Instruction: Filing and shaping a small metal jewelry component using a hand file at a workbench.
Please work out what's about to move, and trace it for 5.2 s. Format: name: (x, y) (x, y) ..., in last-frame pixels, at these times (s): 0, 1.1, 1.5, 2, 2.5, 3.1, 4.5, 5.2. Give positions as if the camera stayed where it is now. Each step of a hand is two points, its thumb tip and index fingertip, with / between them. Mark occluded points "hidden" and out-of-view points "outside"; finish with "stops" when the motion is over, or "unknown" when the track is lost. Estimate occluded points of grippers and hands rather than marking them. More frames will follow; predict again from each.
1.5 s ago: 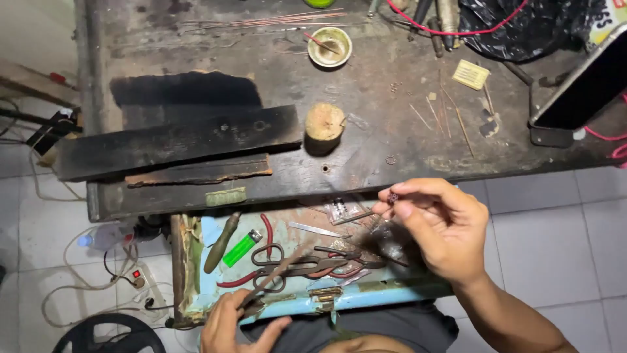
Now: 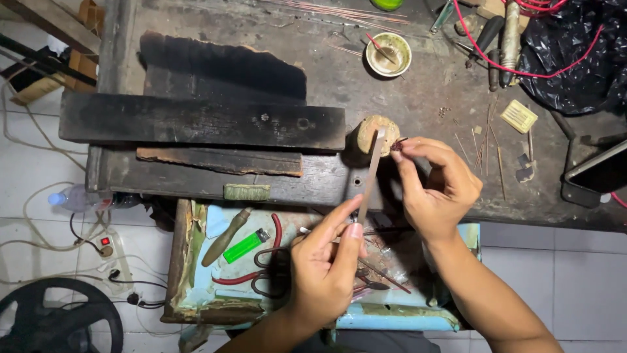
flat metal hand file: (368, 186) (382, 148) (381, 150) (375, 140) (384, 125) (363, 154) (371, 159) (373, 129)
left hand: (357, 230)/(359, 199) (370, 190)/(379, 162) (367, 194)/(380, 169) (365, 178)/(376, 154) (372, 163)/(383, 141) (351, 200)/(360, 174) (360, 203)/(370, 180) (363, 169)/(374, 143)

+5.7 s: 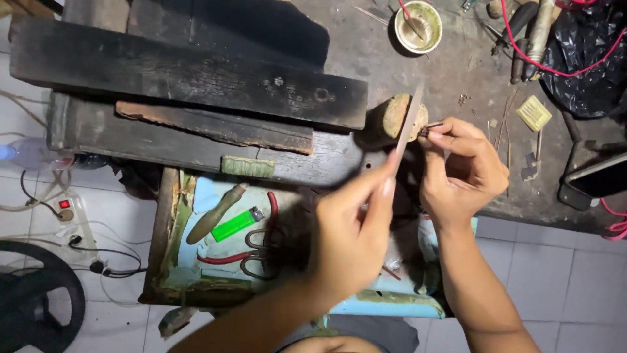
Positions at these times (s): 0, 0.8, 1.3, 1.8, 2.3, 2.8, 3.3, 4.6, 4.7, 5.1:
flat metal hand file: (405, 135) (422, 118) (430, 120) (428, 137) (418, 162) (418, 133) (417, 117) (411, 138) (416, 157) (432, 126)
left hand: (386, 184)/(398, 153) (405, 152)/(419, 128) (411, 162)/(420, 136) (412, 192)/(412, 160) (405, 214)/(403, 181) (401, 186)/(405, 157) (402, 162)/(410, 137) (395, 186)/(399, 158) (398, 208)/(404, 182) (421, 173)/(422, 145)
right hand: (430, 132)/(433, 142) (432, 133)/(432, 141) (443, 136)/(437, 144) (450, 142)/(442, 145) (449, 142)/(443, 147) (440, 136)/(438, 145) (436, 133)/(434, 145) (437, 134)/(436, 145) (439, 138)/(436, 145) (447, 140)/(441, 145)

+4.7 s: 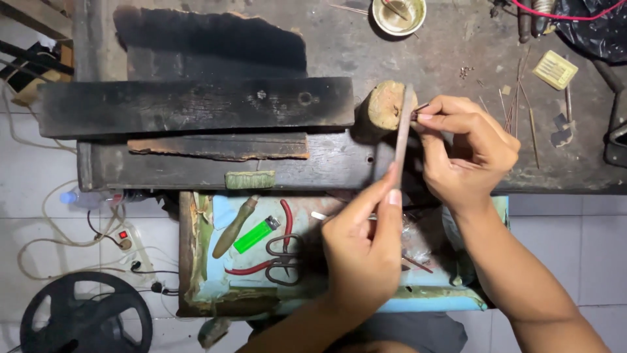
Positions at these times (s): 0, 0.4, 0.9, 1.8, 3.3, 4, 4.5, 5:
flat metal hand file: (403, 140) (415, 105) (413, 85) (455, 134) (252, 256) (314, 235) (394, 243) (410, 238)
small metal jewelry component: (415, 115) (420, 115) (428, 115) (457, 214) (437, 225) (401, 235) (408, 243) (418, 235)
left hand: (391, 196)/(395, 168) (411, 155)/(409, 127) (405, 128)/(406, 95) (445, 218)/(450, 209) (245, 244)/(247, 232) (312, 234)/(333, 226) (371, 240)/(398, 235) (406, 247)/(415, 238)
right hand: (430, 116)/(426, 123) (438, 116)/(430, 123) (438, 115)/(437, 126) (458, 215)/(459, 208) (444, 232)/(447, 226) (398, 241)/(407, 239) (406, 239)/(416, 238) (422, 236)/(436, 223)

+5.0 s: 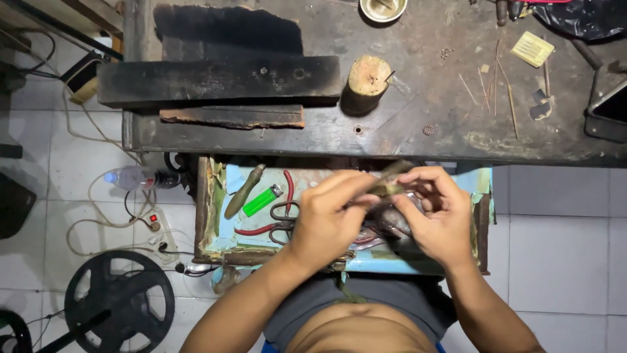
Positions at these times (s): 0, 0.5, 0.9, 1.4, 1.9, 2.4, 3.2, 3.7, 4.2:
flat metal hand file: (377, 184) (340, 196) (359, 209) (355, 214) (354, 217) (351, 212) (357, 208) (353, 200) (343, 190)
small metal jewelry component: (391, 190) (392, 211) (399, 210) (402, 211) (400, 210) (397, 207) (398, 207) (392, 202) (388, 190)
left hand: (375, 194)/(381, 184) (380, 207)/(378, 190) (394, 208)/(395, 196) (400, 213)/(397, 202) (398, 213)/(392, 201) (388, 206)/(388, 194) (387, 204)/(391, 192) (379, 197)/(384, 186) (376, 185)/(378, 177)
right hand: (395, 192)/(406, 179) (397, 214)/(404, 208) (400, 216)/(406, 210) (405, 215)/(403, 212) (405, 214)/(397, 213) (400, 214)/(403, 208) (398, 214)/(407, 207) (392, 209)/(405, 204) (387, 198)/(398, 194)

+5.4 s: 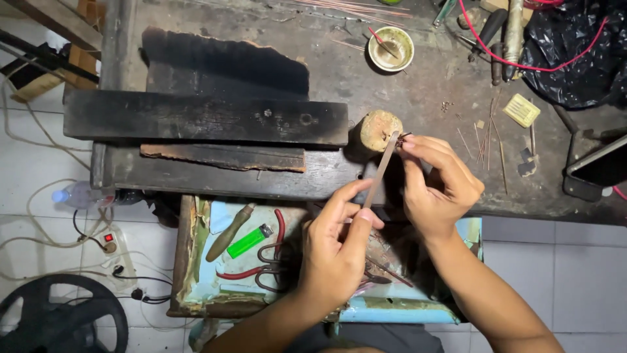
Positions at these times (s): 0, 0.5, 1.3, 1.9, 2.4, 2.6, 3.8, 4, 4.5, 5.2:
flat metal hand file: (378, 179) (380, 178) (373, 171) (384, 147) (389, 131) (369, 153) (391, 125) (378, 163) (384, 158) (381, 122)
left hand: (366, 212)/(370, 184) (369, 213)/(373, 183) (365, 207)/(368, 181) (377, 176)/(385, 151) (380, 158)/(389, 137) (364, 185)/(372, 159) (384, 148)/(392, 128) (368, 198)/(376, 171) (376, 190)/(382, 167) (374, 151)/(383, 130)

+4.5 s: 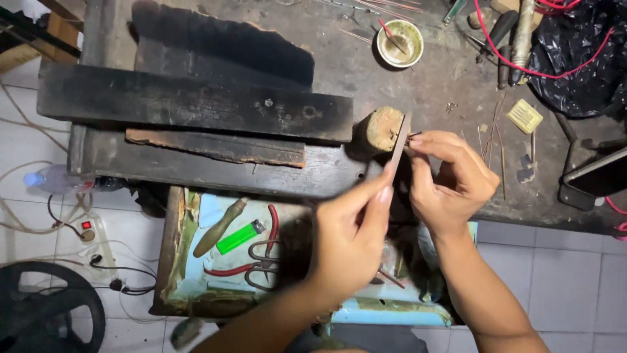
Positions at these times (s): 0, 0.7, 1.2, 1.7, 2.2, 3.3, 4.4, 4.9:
flat metal hand file: (396, 159) (395, 120) (394, 131) (398, 133) (403, 145) (393, 150) (406, 141) (401, 153)
left hand: (386, 192)/(392, 168) (387, 150)/(396, 129) (384, 153)/(395, 132) (388, 156)/(398, 134) (396, 180)/(398, 156) (384, 188)/(387, 157) (395, 171)/(401, 147) (390, 190)/(395, 164)

